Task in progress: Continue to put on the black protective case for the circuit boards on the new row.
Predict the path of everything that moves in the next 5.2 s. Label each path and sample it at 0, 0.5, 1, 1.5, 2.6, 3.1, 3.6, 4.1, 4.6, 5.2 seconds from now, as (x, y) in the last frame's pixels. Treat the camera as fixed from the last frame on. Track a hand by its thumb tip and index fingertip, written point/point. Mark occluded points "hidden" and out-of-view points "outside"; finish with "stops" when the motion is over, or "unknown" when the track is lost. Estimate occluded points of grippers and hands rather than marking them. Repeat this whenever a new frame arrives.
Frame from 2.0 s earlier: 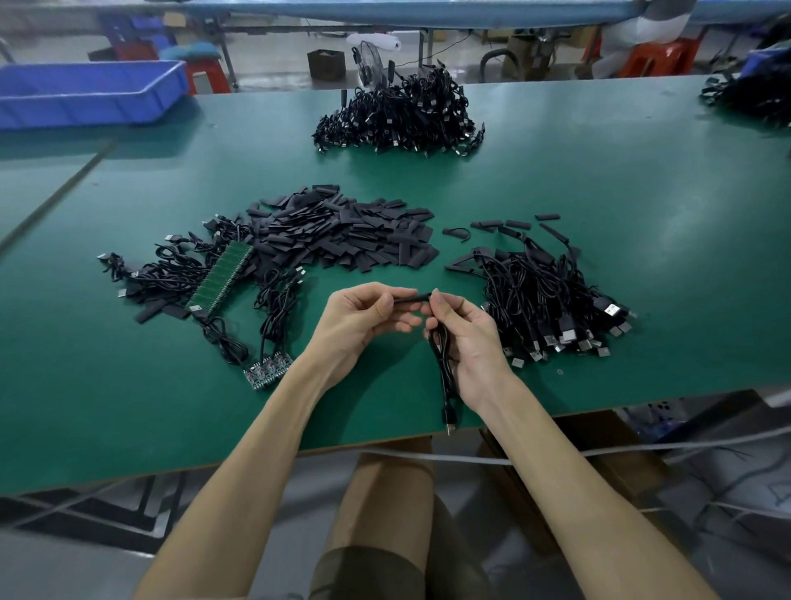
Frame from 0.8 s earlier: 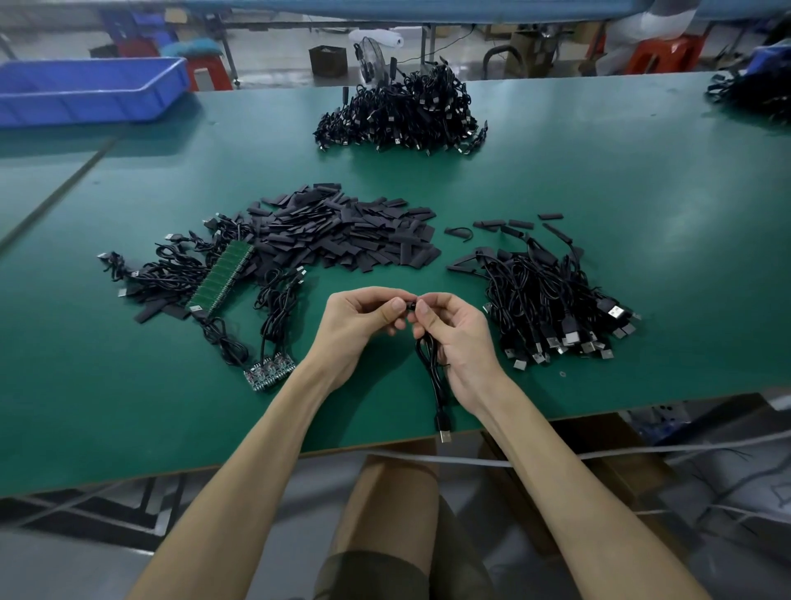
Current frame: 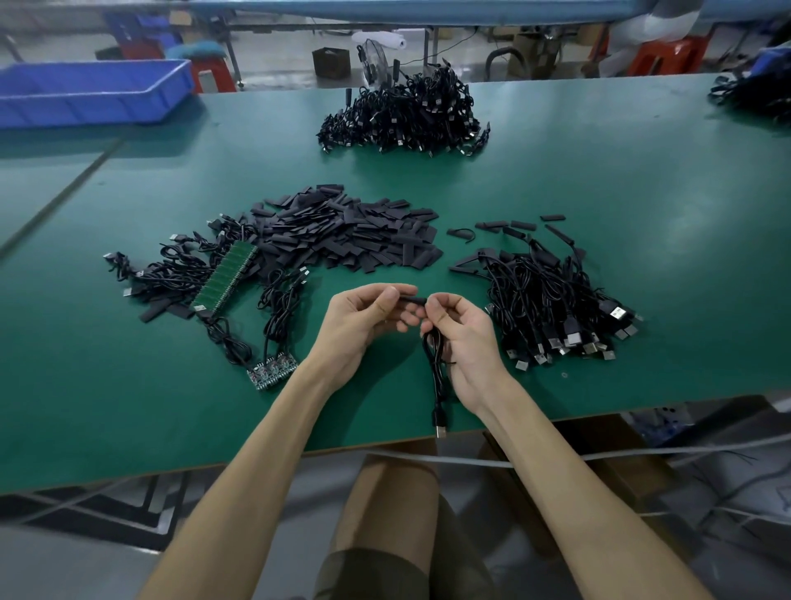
black USB cable with small circuit board: (436, 362) (439, 361) (439, 362) (436, 355) (541, 296) hidden hidden hidden hidden hidden
black protective sleeve: (412, 298) (413, 298) (414, 300) (436, 287) hidden hidden hidden hidden hidden hidden
short circuit board strip with cables: (272, 371) (272, 371) (272, 371) (272, 371) (272, 371) (272, 371) (321, 349) (370, 327) (370, 331) (294, 317)
left hand: (396, 293)/(414, 293) (392, 287)/(410, 294) (393, 294)/(410, 296) (434, 312)/(424, 316) (562, 278)/(524, 279) (436, 251)/(428, 251) (283, 355)/(300, 320) (374, 320)/(377, 319) (382, 325)/(370, 325) (304, 313)/(299, 318)
right hand: (425, 302)/(426, 303) (431, 302)/(431, 300) (430, 301)/(431, 301) (437, 299)/(439, 292) (436, 299)/(425, 292) (426, 306)/(422, 296) (423, 311)/(416, 301) (382, 338)/(391, 324) (383, 335)/(392, 333) (437, 303)/(431, 300)

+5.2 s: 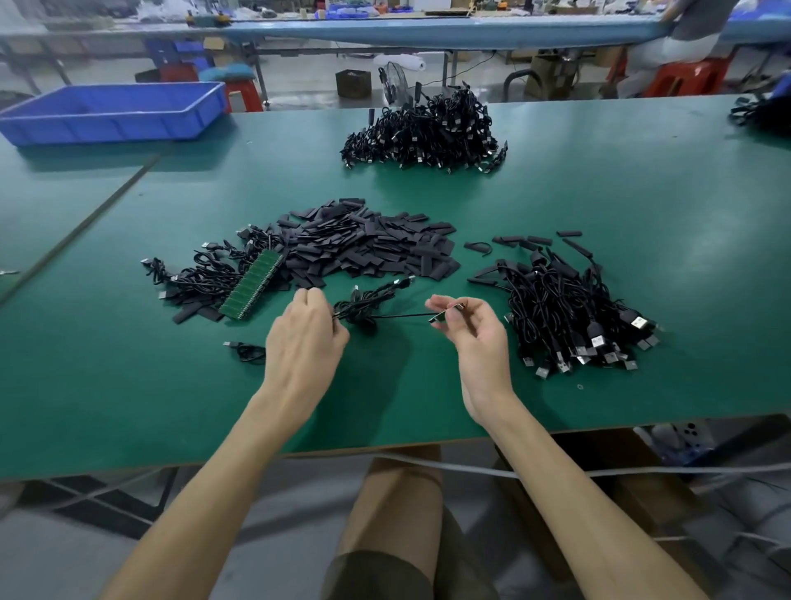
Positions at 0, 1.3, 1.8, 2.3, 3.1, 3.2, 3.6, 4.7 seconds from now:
black USB cable with small circuit board: (368, 309) (394, 352) (392, 351) (403, 355) (419, 368) (418, 368) (417, 369) (406, 389)
black protective sleeve: hidden hidden hidden (411, 285) (415, 300) (414, 300) (405, 313) (394, 318)
left hand: (327, 318)/(322, 322) (393, 270)/(390, 262) (390, 277)/(376, 272) (409, 288)/(412, 286) (409, 306)/(415, 299) (405, 307)/(413, 297) (370, 310)/(403, 300) (381, 305)/(384, 319)
right hand: (454, 312)/(448, 309) (443, 310)/(442, 305) (441, 310)/(440, 306) (447, 308)/(443, 304) (445, 314)/(442, 315) (442, 315)/(439, 316) (433, 320)/(426, 321) (420, 323)/(420, 319)

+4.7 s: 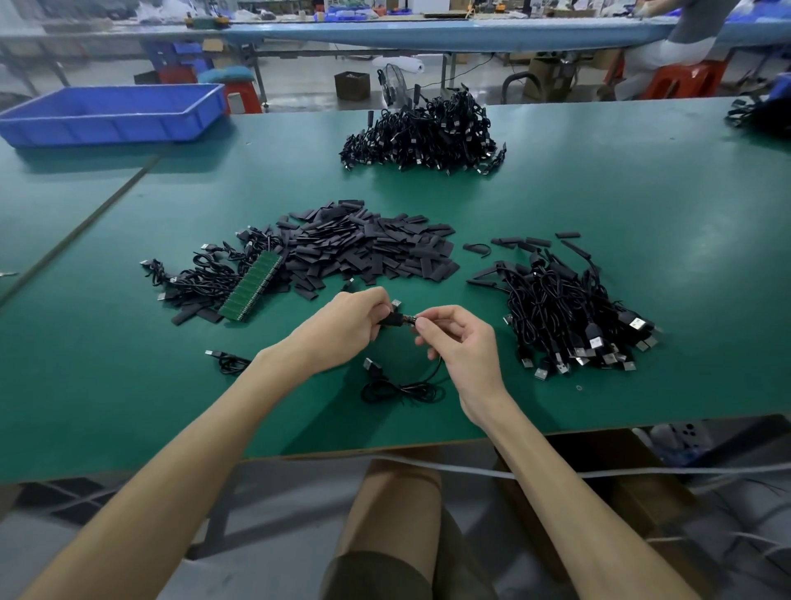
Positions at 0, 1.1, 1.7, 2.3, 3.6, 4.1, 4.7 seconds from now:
black USB cable with small circuit board: (405, 390) (412, 398) (412, 401) (414, 402) (428, 410) stops
left hand: (380, 307)/(383, 321) (399, 329)/(395, 323) (400, 329)/(402, 321) (401, 330)/(406, 323) (390, 333)/(400, 321) (399, 335)/(402, 325) (386, 335)/(406, 318)

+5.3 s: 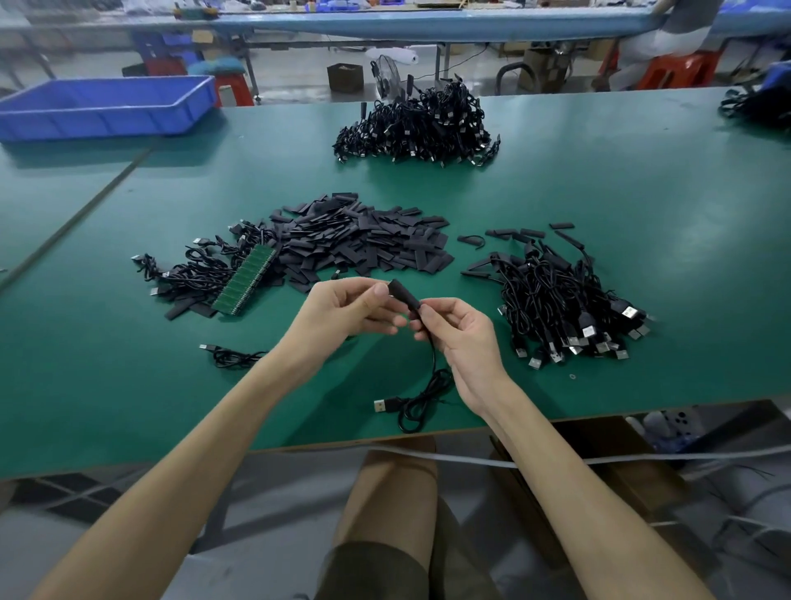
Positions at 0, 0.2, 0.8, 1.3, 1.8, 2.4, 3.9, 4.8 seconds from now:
short circuit board strip with cables: (309, 348) (309, 348) (309, 348) (309, 348) (309, 348) (307, 349) (393, 326) (265, 320)
black USB cable with small circuit board: (425, 396) (427, 392) (467, 318) (561, 292) hidden hidden hidden hidden
black protective sleeve: (404, 296) (418, 288) hidden hidden hidden hidden hidden hidden
small green circuit board piece: hidden hidden hidden hidden hidden hidden (408, 325) (454, 293)
left hand: (386, 293)/(399, 298) (417, 335)/(410, 334) (479, 280)/(472, 288) (570, 267)/(560, 279) (512, 259)/(520, 269) (321, 351)/(309, 330) (400, 320)/(399, 313) (273, 321)/(269, 304)
right hand: (421, 314)/(420, 310) (434, 310)/(433, 301) (456, 298)/(436, 293) (440, 303)/(430, 303) (437, 309)/(429, 307) (432, 314)/(424, 309) (407, 332)/(412, 325) (448, 301)/(450, 293)

